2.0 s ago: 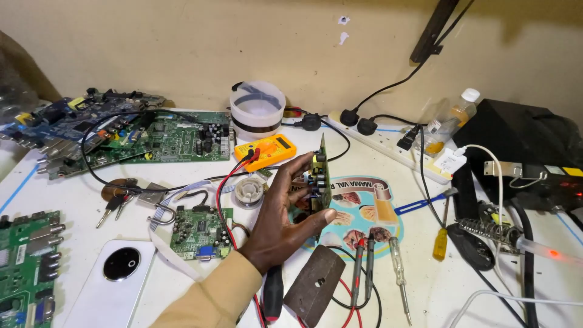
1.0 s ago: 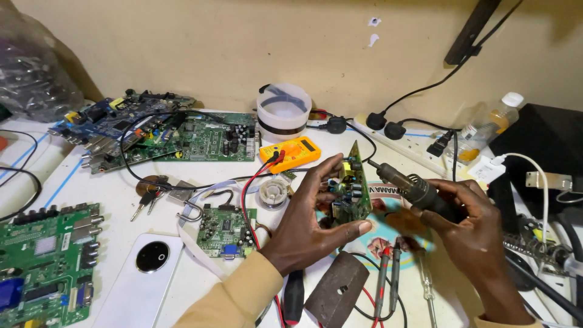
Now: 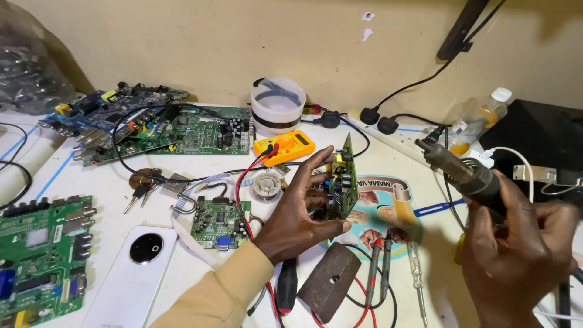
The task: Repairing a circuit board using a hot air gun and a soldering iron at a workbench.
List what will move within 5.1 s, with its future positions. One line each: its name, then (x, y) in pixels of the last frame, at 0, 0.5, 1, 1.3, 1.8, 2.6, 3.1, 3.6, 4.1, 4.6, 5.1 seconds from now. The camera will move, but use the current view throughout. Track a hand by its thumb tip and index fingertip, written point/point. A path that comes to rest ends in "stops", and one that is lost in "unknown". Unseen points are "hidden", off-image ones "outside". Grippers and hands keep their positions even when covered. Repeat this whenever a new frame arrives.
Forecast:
small green circuit board with yellow transformer: (343, 182) (345, 188) (358, 187) (341, 195) (346, 191) (344, 200) (340, 202) (340, 202) (340, 205) (343, 204) (349, 192)
black hot air gun: (478, 182) (484, 187) (470, 144) (451, 151) (470, 153) (468, 160) (464, 163) (458, 163) (457, 164) (469, 166) (473, 161)
left hand: (346, 223)/(332, 149) (365, 228)/(333, 149) (350, 204)/(336, 164) (337, 213)/(336, 185) (361, 229)/(331, 173) (355, 231)/(340, 160) (345, 190)/(337, 165) (348, 192)/(338, 176) (339, 171)/(337, 158) (361, 229)/(343, 162) (372, 200)/(339, 151)
right hand: (491, 202)/(504, 171) (505, 207)/(512, 179) (473, 140)/(514, 151) (442, 149)/(480, 153) (481, 142)/(471, 152) (481, 144)/(468, 155) (474, 147)/(469, 161) (464, 146)/(458, 161) (464, 147)/(462, 163) (477, 150)/(476, 161) (487, 145)/(470, 163)

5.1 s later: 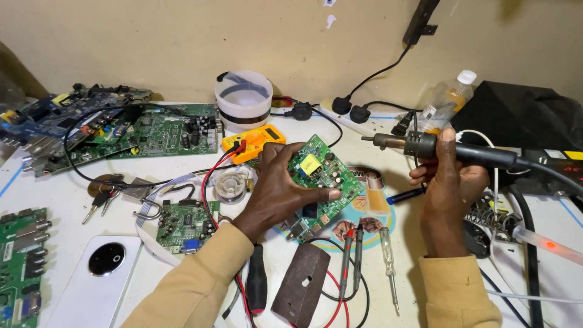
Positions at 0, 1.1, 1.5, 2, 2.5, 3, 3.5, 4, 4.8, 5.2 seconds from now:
small green circuit board with yellow transformer: (316, 187) (320, 227) stops
black hot air gun: (437, 148) (388, 184) (374, 188) (369, 191) (365, 193) (371, 189) (368, 190) (366, 191) (363, 194) (367, 187)
left hand: (337, 194)/(306, 145) (295, 256)/(306, 210) (287, 248)/(301, 186) (265, 187)/(271, 181) (263, 184)/(269, 179) (268, 194)/(273, 190) (268, 197)/(275, 193) (274, 232)/(289, 199) (271, 237)/(283, 195) (272, 238)/(284, 203)
right hand: (449, 131)/(435, 150) (383, 170)/(388, 175) (368, 171)/(373, 179) (360, 176)/(365, 183) (353, 180)/(360, 188) (361, 170)/(366, 179) (356, 174)/(364, 183) (353, 178)/(360, 187) (348, 181)/(355, 188) (353, 173)/(361, 182)

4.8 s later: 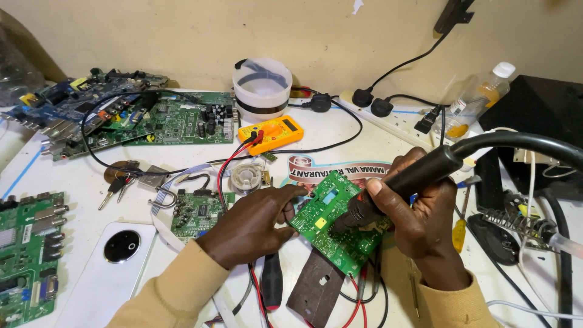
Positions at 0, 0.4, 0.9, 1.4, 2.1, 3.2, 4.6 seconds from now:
black hot air gun: (392, 191) (394, 185) (386, 192) (387, 190) (392, 187) (390, 190) outside
left hand: (288, 232)/(302, 189) (290, 233)/(302, 197) (290, 232)/(303, 201) (290, 233)/(299, 211) (289, 232)/(297, 213) (287, 229)/(303, 202) (296, 232)/(302, 213)
right hand: (377, 177)/(384, 185) (381, 169)/(389, 179) (370, 175)/(380, 186) (375, 175)/(383, 185) (382, 170)/(391, 182) (379, 173)/(386, 184) outside

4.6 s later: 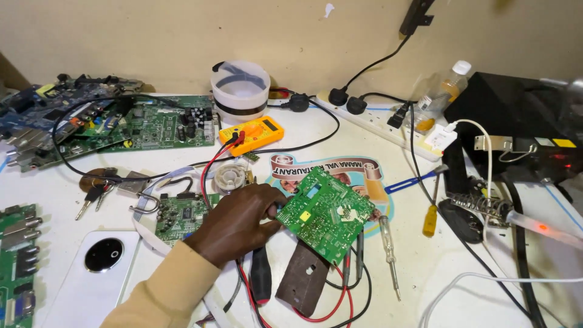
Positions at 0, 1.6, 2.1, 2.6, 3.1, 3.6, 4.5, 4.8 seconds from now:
small green circuit board with yellow transformer: (325, 215) (326, 215) (322, 213) (327, 211) (331, 166) (350, 141) stops
black hot air gun: (576, 98) (500, 147) stops
soldering iron with clear handle and red light: (527, 222) (527, 222) (512, 217) (451, 197) (388, 176) (417, 134) (419, 135) (410, 133)
clear tester screwdriver: (388, 248) (388, 248) (388, 248) (388, 248) (388, 248) (388, 248) (318, 132) (314, 134)
left hand: (281, 228)/(286, 210) (278, 228)/(285, 208) (276, 226)/(284, 205) (285, 216)/(295, 192) (309, 151)/(307, 130) (392, 248)/(397, 249) (311, 137)/(315, 129) (316, 139)/(319, 133)

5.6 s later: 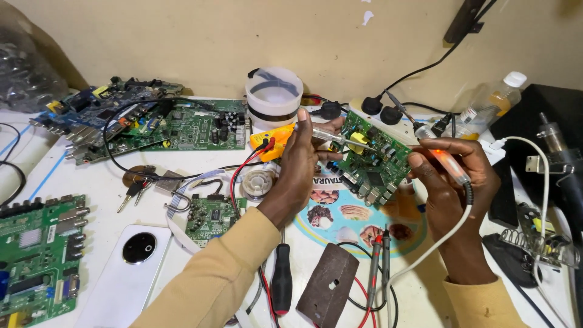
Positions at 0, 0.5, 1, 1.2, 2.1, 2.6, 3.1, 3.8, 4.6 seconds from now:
small green circuit board with yellow transformer: (370, 159) (348, 169) (332, 182) (331, 183) (337, 177) (326, 183) (325, 188) (341, 180) (370, 179)
soldering iron with clear handle and red light: (436, 152) (407, 176) (399, 171) (386, 176) (380, 182) (368, 194) (394, 173) (409, 190) (444, 158)
clear tester screwdriver: (328, 136) (304, 150) (281, 154) (282, 155) (283, 144) (276, 158) (270, 162) (285, 164) (325, 158)
left hand: (301, 114)/(328, 110) (300, 112)/(328, 122) (290, 123)/(296, 146) (290, 122)/(296, 146) (302, 117)/(302, 146) (290, 127)/(294, 155) (291, 129)/(288, 159) (323, 165)/(304, 154) (345, 172)/(335, 158)
right hand: (412, 156)/(429, 146) (382, 180)/(393, 169) (400, 182)/(390, 162) (364, 206)/(372, 167) (367, 195)/(370, 177) (356, 212)/(350, 196) (407, 177)/(390, 151) (418, 173)/(421, 185) (422, 159)/(438, 136)

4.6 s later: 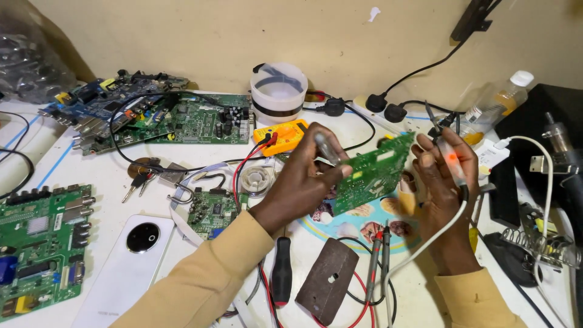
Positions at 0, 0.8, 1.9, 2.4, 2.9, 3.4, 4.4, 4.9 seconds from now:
small green circuit board with yellow transformer: (373, 175) (393, 194) (390, 201) (388, 194) (367, 171) (349, 158) (337, 154) (337, 154)
soldering iron with clear handle and red light: (448, 153) (458, 166) (450, 173) (442, 168) (411, 132) (431, 211) (363, 228) (370, 226)
clear tester screwdriver: (329, 152) (341, 179) (351, 191) (359, 189) (329, 154) (300, 134) (288, 133) (287, 133)
left hand: (348, 167)/(339, 153) (357, 185)/(362, 177) (364, 198)/(368, 192) (366, 196)/(365, 188) (352, 177)/(334, 155) (325, 150)/(306, 135) (317, 144)/(297, 129) (316, 145)/(296, 130)
right hand: (426, 156)/(443, 133) (430, 180)/(453, 157) (434, 198)/(447, 168) (422, 181)/(436, 160) (392, 135)/(401, 123) (425, 201)/(433, 184) (356, 231)/(363, 211) (363, 225)/(369, 207)

